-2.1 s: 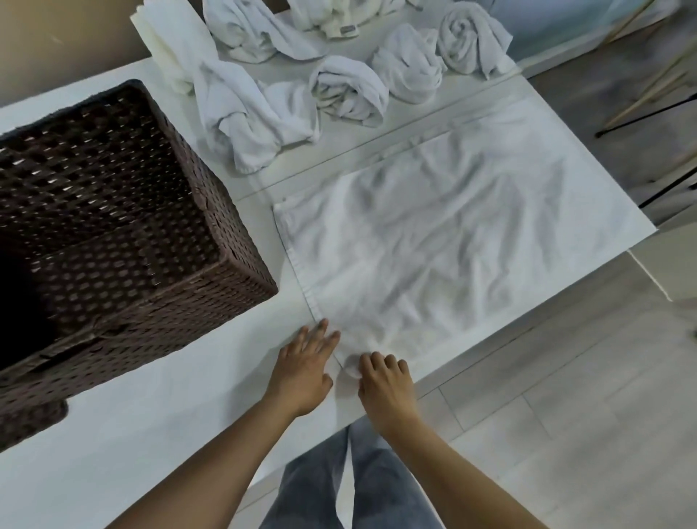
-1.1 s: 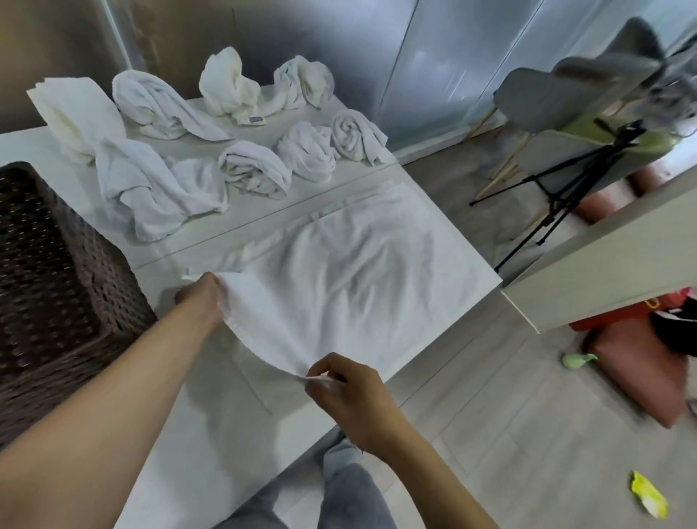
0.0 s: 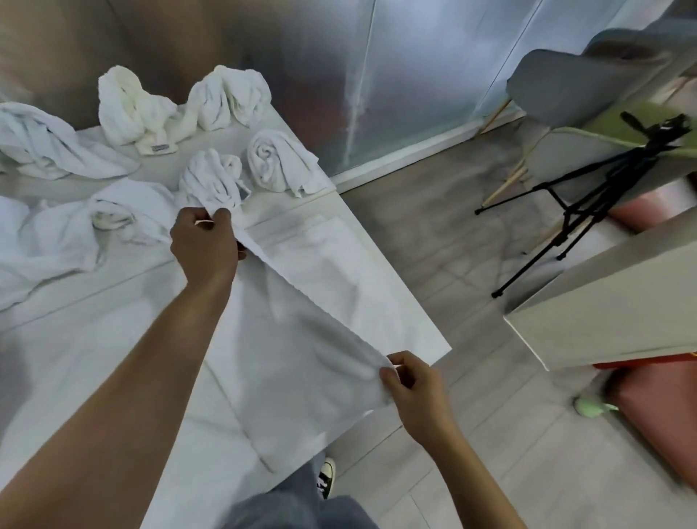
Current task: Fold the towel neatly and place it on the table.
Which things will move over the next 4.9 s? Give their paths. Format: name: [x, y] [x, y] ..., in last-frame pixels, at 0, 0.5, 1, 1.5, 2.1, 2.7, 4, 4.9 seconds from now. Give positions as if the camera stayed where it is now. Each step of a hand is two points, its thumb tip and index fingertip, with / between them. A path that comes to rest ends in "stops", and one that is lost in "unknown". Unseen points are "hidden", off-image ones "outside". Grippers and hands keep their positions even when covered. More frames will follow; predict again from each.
white towel with small label: [300, 344] [341, 317] [329, 321] [332, 330] [320, 305] [297, 288] [307, 267] [336, 262]
left hand: [220, 214]/[218, 219] [336, 223]/[326, 223] [284, 430]/[266, 428] [297, 452]/[298, 459] [259, 401]/[261, 395] [215, 264]/[211, 269] [287, 295]/[278, 292] [349, 306]/[344, 283]
right hand: [386, 367]/[378, 372] [431, 338]/[429, 340] [415, 340]/[424, 332] [427, 348]/[438, 360] [414, 291]/[416, 291] [372, 231]/[366, 229] [263, 253]/[275, 257] [360, 246]/[358, 230]

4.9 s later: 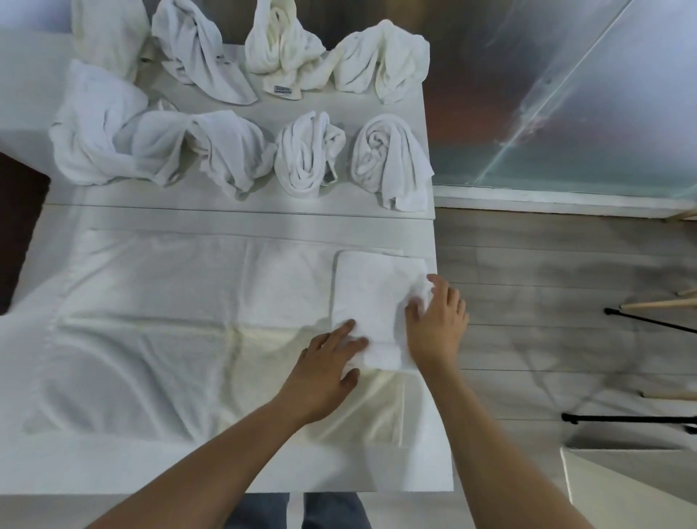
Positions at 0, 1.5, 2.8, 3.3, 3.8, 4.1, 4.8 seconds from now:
white towel with small label: [378, 305] [238, 334] outside outside outside outside outside
left hand: [356, 369]/[368, 338] [139, 394]/[126, 363] outside outside outside outside outside
right hand: [415, 304]/[425, 284] [276, 337]/[267, 315] outside outside outside outside outside

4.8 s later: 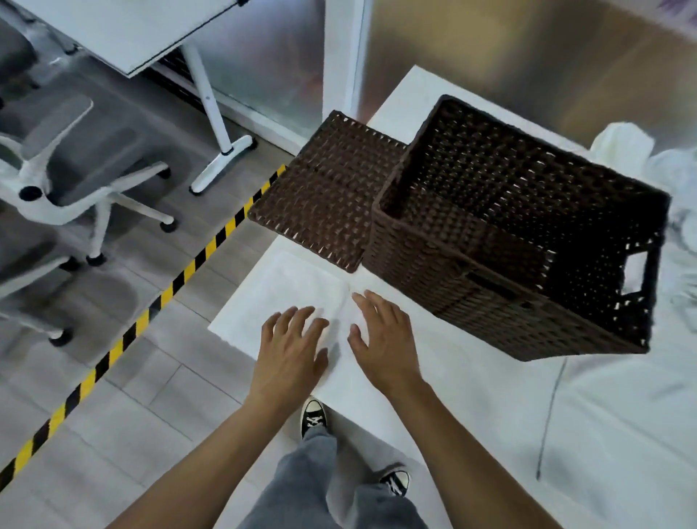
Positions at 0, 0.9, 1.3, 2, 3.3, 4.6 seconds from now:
cream towel: [626, 436] [626, 436] [626, 436] outside outside outside
left hand: [324, 358]/[321, 329] [549, 477]/[565, 458] [551, 451]/[572, 432] [573, 439]/[556, 434] outside outside
right hand: [357, 327]/[359, 298] [600, 514]/[607, 492] [545, 489]/[563, 486] [603, 523]/[603, 519] outside outside

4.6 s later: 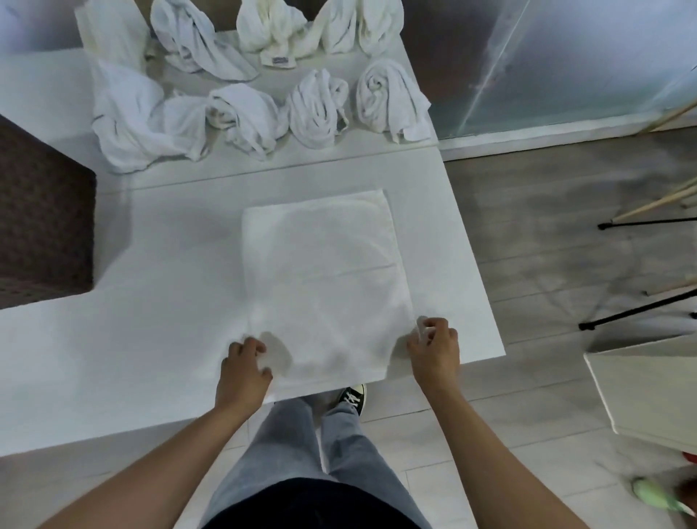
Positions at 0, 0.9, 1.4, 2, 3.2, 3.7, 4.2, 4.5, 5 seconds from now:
cream towel: [327, 286] [312, 328] [307, 286] [313, 266] [296, 272] [290, 279] [289, 292] [292, 284] [291, 285]
left hand: [266, 372]/[263, 354] [235, 414]/[230, 406] [221, 336]/[230, 329] [230, 240]/[230, 245] [275, 311]/[266, 278] [291, 377]/[292, 326] [264, 318]/[260, 327] [250, 280]/[253, 290] [260, 292]/[245, 302]
right hand: [415, 336]/[424, 327] [401, 384]/[411, 373] [405, 286]/[402, 291] [386, 220]/[384, 225] [332, 353]/[324, 320] [337, 326]/[333, 315] [317, 300]/[318, 287] [325, 267]/[325, 271] [316, 256]/[330, 257]

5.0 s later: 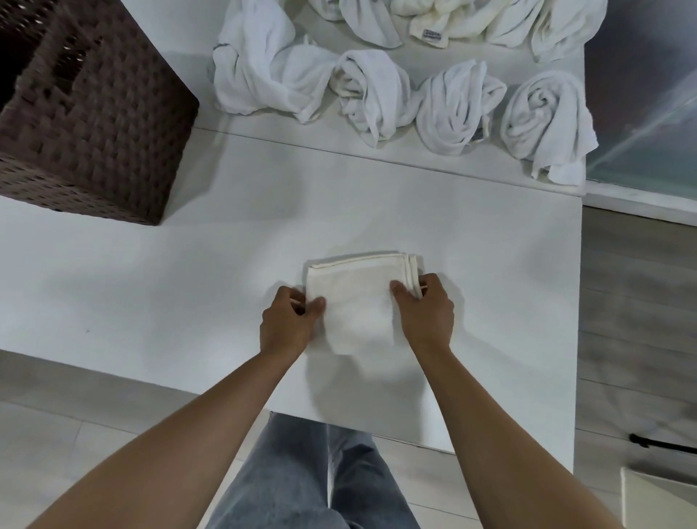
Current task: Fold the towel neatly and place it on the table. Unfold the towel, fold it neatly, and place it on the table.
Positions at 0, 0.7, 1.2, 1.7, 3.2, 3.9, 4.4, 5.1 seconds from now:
cream towel: [359, 303] [351, 322] [231, 311] [59, 324] outside stops
left hand: [323, 297]/[304, 300] [308, 332]/[301, 323] [185, 347]/[179, 342] outside outside [20, 274]/[17, 244] [186, 214]/[193, 189] [241, 97]/[273, 73]
right hand: [398, 281]/[412, 288] [395, 311]/[397, 327] [263, 286]/[264, 288] [67, 290]/[82, 286] outside [68, 221]/[58, 178] [247, 175]/[244, 138] [348, 123]/[349, 91]

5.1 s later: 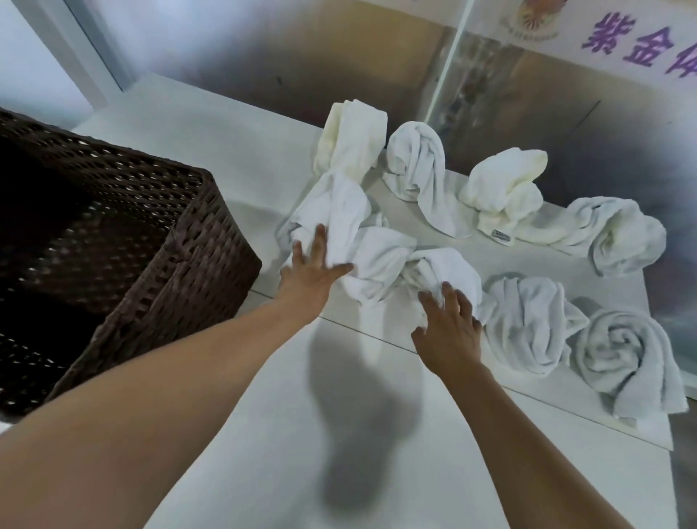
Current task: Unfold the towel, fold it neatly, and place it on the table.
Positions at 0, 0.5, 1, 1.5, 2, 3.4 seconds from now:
large white towel: [346, 235] [330, 292] [317, 374] [297, 449] outside hidden
left hand: [312, 281]/[349, 261] [310, 352]/[315, 340] [286, 445]/[295, 430] [252, 518]/[266, 490] outside unknown
right hand: [421, 329]/[425, 293] [421, 327]/[432, 300] [406, 415]/[400, 364] [364, 502]/[355, 508] outside unknown

